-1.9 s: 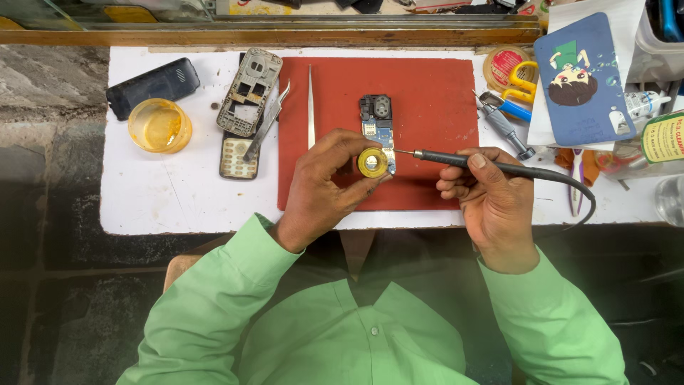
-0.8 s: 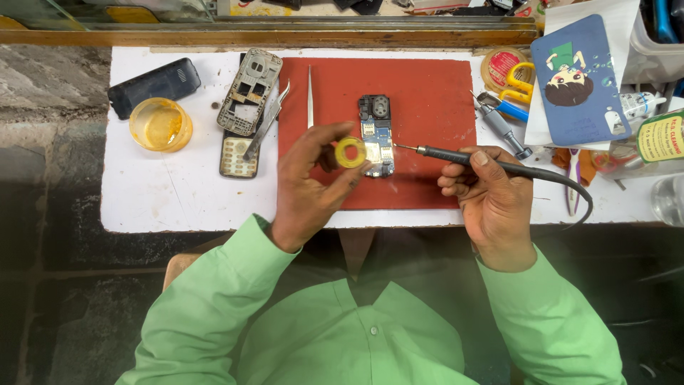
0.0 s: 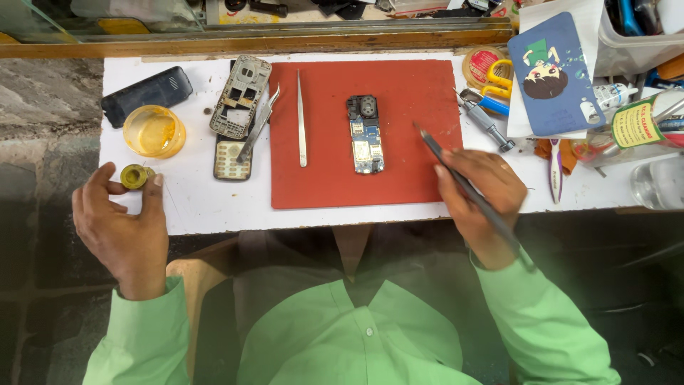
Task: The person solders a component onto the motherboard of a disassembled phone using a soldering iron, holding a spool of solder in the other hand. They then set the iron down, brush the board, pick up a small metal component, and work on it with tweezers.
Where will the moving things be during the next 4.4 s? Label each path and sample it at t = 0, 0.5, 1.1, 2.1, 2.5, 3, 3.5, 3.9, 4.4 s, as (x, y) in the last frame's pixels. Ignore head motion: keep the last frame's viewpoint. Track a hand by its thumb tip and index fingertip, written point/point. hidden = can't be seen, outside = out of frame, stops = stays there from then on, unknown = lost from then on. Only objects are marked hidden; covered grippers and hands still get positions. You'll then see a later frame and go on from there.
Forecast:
black soldering iron: (462, 182) (504, 152) (452, 165) (445, 167) (444, 167) (445, 167) (445, 166) stops
left hand: (155, 183)/(115, 171) (325, 204)/(316, 180) (365, 185)/(367, 152) (356, 186)/(367, 150) (356, 187)/(367, 150) unknown
right hand: (443, 169)/(451, 158) (520, 147)/(505, 149) (432, 160)/(439, 148) (422, 159)/(428, 148) (423, 160)/(428, 148) (423, 159)/(428, 147) (422, 160)/(429, 147) (426, 153)/(432, 143) (419, 154)/(424, 143)

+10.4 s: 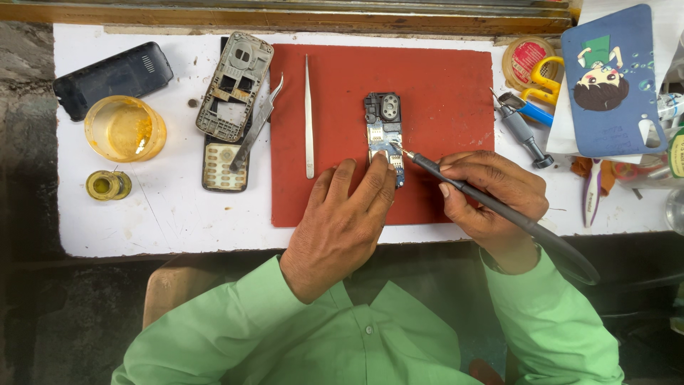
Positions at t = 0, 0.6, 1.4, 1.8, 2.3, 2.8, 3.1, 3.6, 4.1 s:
black soldering iron: (469, 190) (470, 190) (472, 189) (474, 191) (492, 185) (516, 155) (499, 155) (486, 187) (488, 180)
right hand: (442, 179)/(448, 166) (442, 178)/(451, 166) (445, 177)/(453, 165) (445, 179)/(453, 166) (465, 175)/(472, 169) (504, 146)/(502, 139) (473, 147)/(480, 130) (468, 163)/(478, 153) (460, 168)/(468, 157)

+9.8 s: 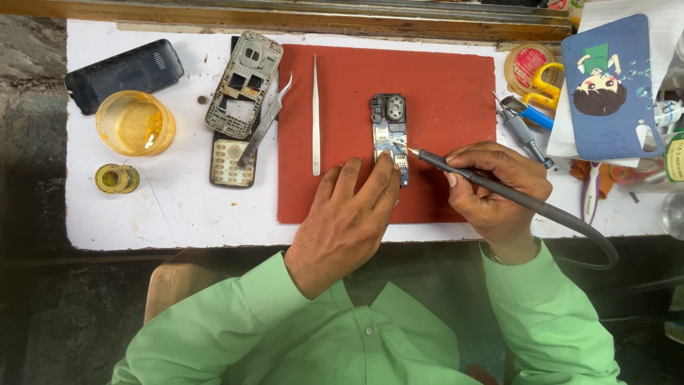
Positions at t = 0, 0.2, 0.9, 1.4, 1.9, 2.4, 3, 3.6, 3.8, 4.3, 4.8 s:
black soldering iron: (480, 181) (476, 177) (478, 181) (478, 181) (478, 182) (480, 177) (512, 171) (562, 202) (553, 151) (500, 150) (500, 150)
right hand: (447, 167)/(455, 156) (445, 166)/(452, 153) (446, 169)/(453, 156) (446, 168)/(452, 157) (447, 168)/(452, 157) (449, 165)/(457, 153) (485, 149)/(493, 139) (555, 181)/(550, 164) (546, 134)/(544, 125) (503, 131)/(457, 133) (510, 183)/(529, 168)

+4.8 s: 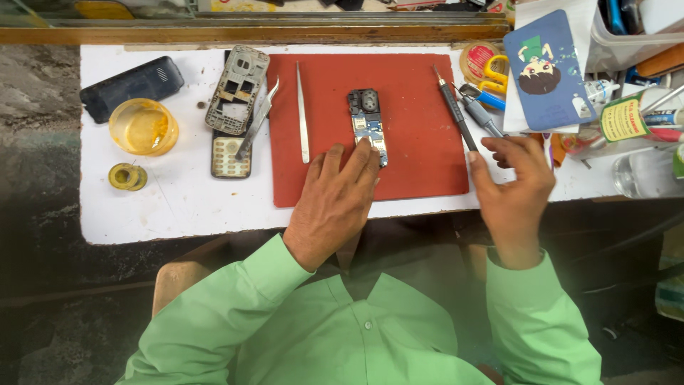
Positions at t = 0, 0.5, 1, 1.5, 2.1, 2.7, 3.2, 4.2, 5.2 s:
black soldering iron: (457, 115) (471, 106) (441, 113) (446, 116) stops
grey phone housing frame: (237, 90) (237, 90) (237, 90) (229, 88) (206, 108) (207, 101) stops
blue cartoon phone skin with white paper: (549, 71) (549, 71) (549, 71) (549, 71) (549, 71) (549, 71) (551, 51) (531, 68) (531, 68)
left hand: (369, 181)/(371, 148) (374, 182)/(373, 150) (362, 181)/(359, 160) (241, 121)/(215, 106) (223, 132)/(193, 112) (287, 173)/(274, 154) (287, 172)/(273, 153) (299, 179)/(286, 158) (386, 160)/(375, 140)
right hand: (475, 155)/(488, 139) (472, 129)/(479, 114) (448, 146)/(456, 130) (452, 185)/(463, 170) (475, 188)/(486, 177) (544, 141)/(577, 111) (612, 72)/(614, 59) (548, 135)/(548, 131) (416, 177)/(417, 164)

